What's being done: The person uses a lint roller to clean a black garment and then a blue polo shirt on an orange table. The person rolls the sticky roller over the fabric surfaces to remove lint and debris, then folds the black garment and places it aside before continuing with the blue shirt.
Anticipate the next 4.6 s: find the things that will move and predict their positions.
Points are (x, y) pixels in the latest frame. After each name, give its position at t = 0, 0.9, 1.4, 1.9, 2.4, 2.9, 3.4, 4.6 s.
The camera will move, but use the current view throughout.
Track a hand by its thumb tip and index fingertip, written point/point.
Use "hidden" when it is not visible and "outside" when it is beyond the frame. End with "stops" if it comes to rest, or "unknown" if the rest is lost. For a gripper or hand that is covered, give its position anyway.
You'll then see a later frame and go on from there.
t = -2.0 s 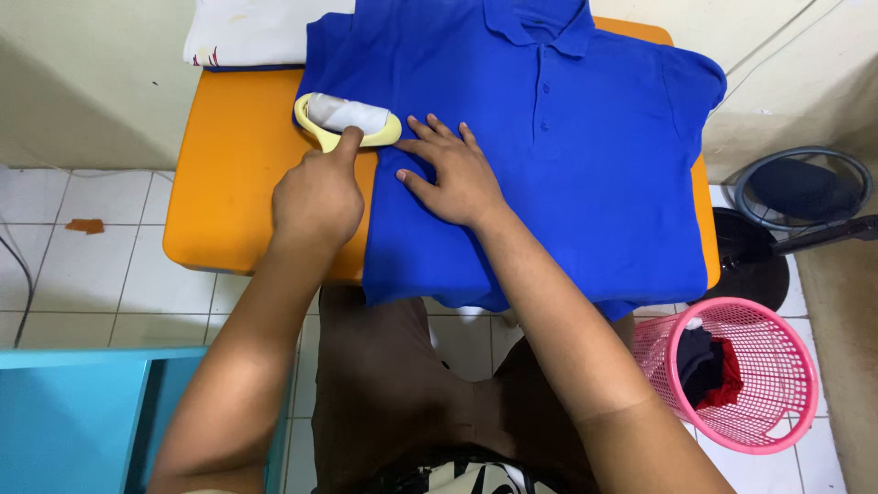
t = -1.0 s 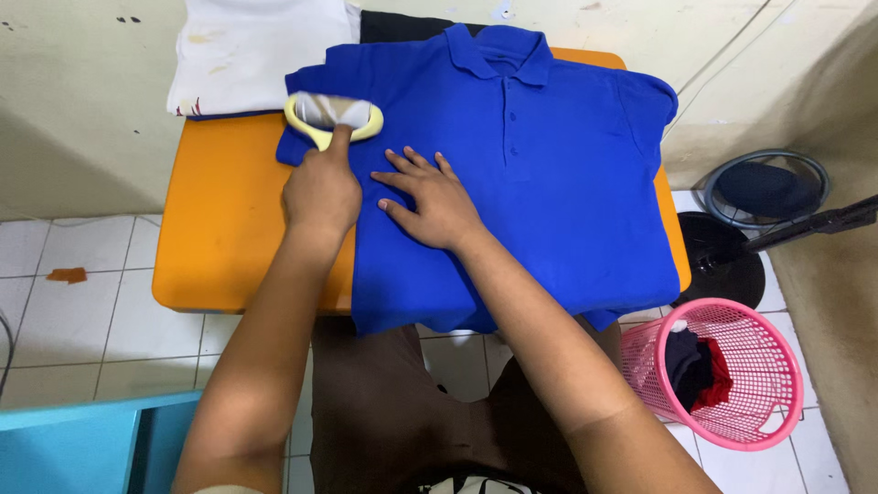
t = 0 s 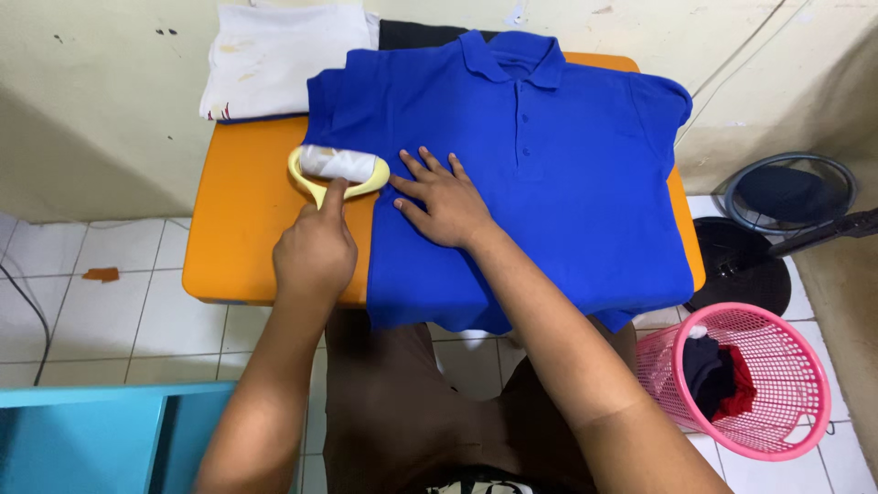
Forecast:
yellow lint roller: (338, 170) (307, 58) (340, 62) (347, 135) (346, 68) (344, 101) (339, 170) (341, 85)
left hand: (341, 217)/(339, 180) (320, 106)/(260, 48) (342, 117)/(333, 75) (362, 185)/(361, 143) (354, 117)/(361, 74) (352, 153)/(358, 110) (348, 216)/(355, 176) (346, 136)/(356, 99)
right hand: (397, 204)/(390, 176) (395, 206)/(385, 176) (397, 209)/(390, 171) (397, 209)/(392, 169) (398, 206)/(390, 170) (397, 208)/(393, 170) (397, 197)/(398, 169) (378, 183)/(400, 131)

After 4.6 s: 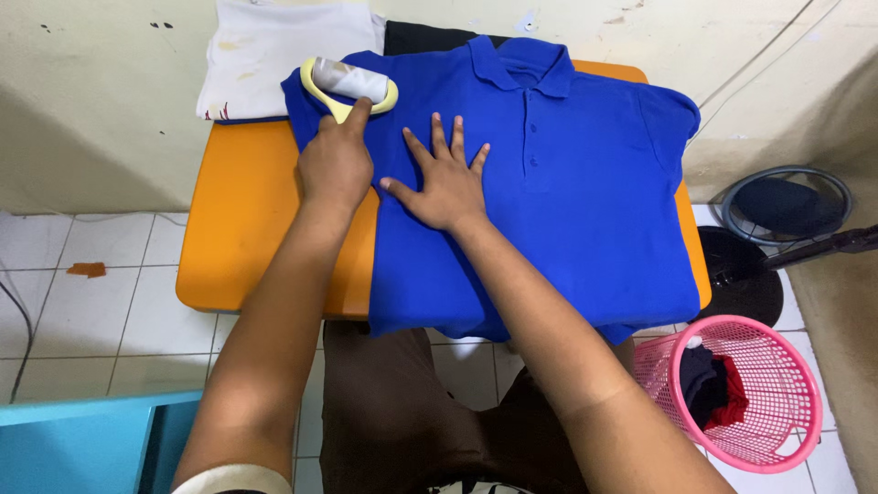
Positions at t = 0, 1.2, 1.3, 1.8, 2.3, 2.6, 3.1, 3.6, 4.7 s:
yellow lint roller: (348, 86) (344, 140) (347, 131) (339, 177) (350, 138) (347, 154) (352, 144) (344, 165) (398, 159)
left hand: (353, 139)/(364, 101) (347, 188)/(351, 148) (352, 176)/(352, 137) (342, 230)/(344, 191) (350, 187)/(355, 149) (357, 203)/(354, 174) (368, 194)/(352, 159) (342, 220)/(346, 178) (394, 209)/(396, 177)
right hand: (385, 188)/(408, 134) (387, 191)/(397, 140) (387, 192)/(398, 142) (390, 194)/(402, 142) (381, 190)/(406, 129) (376, 197)/(410, 130) (372, 204)/(411, 127) (400, 193)/(407, 134) (450, 199)/(482, 131)

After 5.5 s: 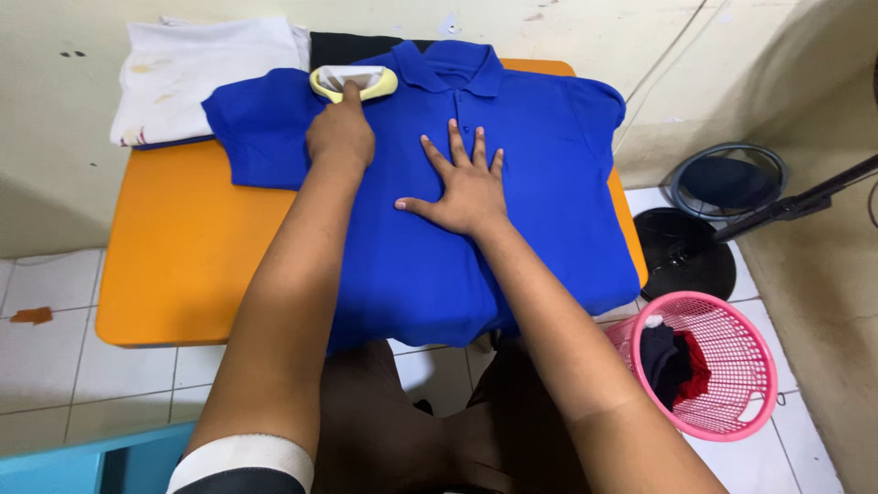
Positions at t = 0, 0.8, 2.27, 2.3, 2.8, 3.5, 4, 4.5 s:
yellow lint roller: (353, 82) (346, 165) (337, 271) (339, 265) (370, 164) (347, 245) (375, 167) (363, 211)
left hand: (353, 121)/(348, 85) (349, 211)/(347, 176) (340, 331)/(340, 293) (341, 329)/(341, 290) (366, 216)/(367, 174) (365, 292)/(351, 268) (389, 215)/(377, 179) (380, 272)/(367, 234)
right hand: (398, 211)/(423, 139) (406, 201)/(425, 140) (464, 195)/(462, 153) (464, 198)/(463, 155) (432, 211)/(458, 156) (424, 228)/(456, 156) (426, 232)/(457, 156) (425, 213)/(449, 157)

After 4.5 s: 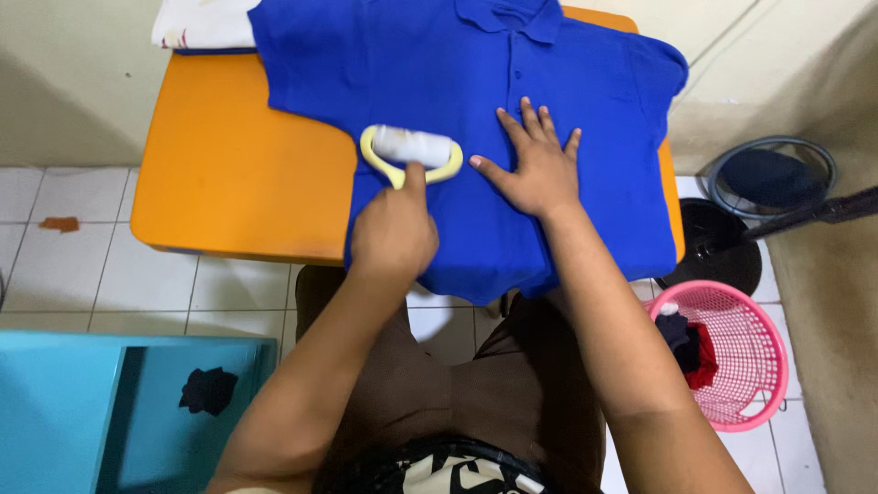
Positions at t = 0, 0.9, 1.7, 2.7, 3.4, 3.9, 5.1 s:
yellow lint roller: (410, 152) (442, 95) (425, 173) (440, 131) (451, 107) (448, 134) (458, 131)
left hand: (419, 218)/(411, 177) (453, 145)/(439, 110) (438, 225)/(421, 196) (449, 192)/(440, 150) (451, 160)/(451, 122) (447, 194)/(447, 155) (451, 179)/(462, 139)
right hand: (471, 164)/(502, 110) (472, 182)/(511, 113) (479, 166)/(512, 114) (501, 161)/(511, 119) (506, 158)/(521, 113) (507, 158)/(521, 113) (513, 129)/(516, 97)

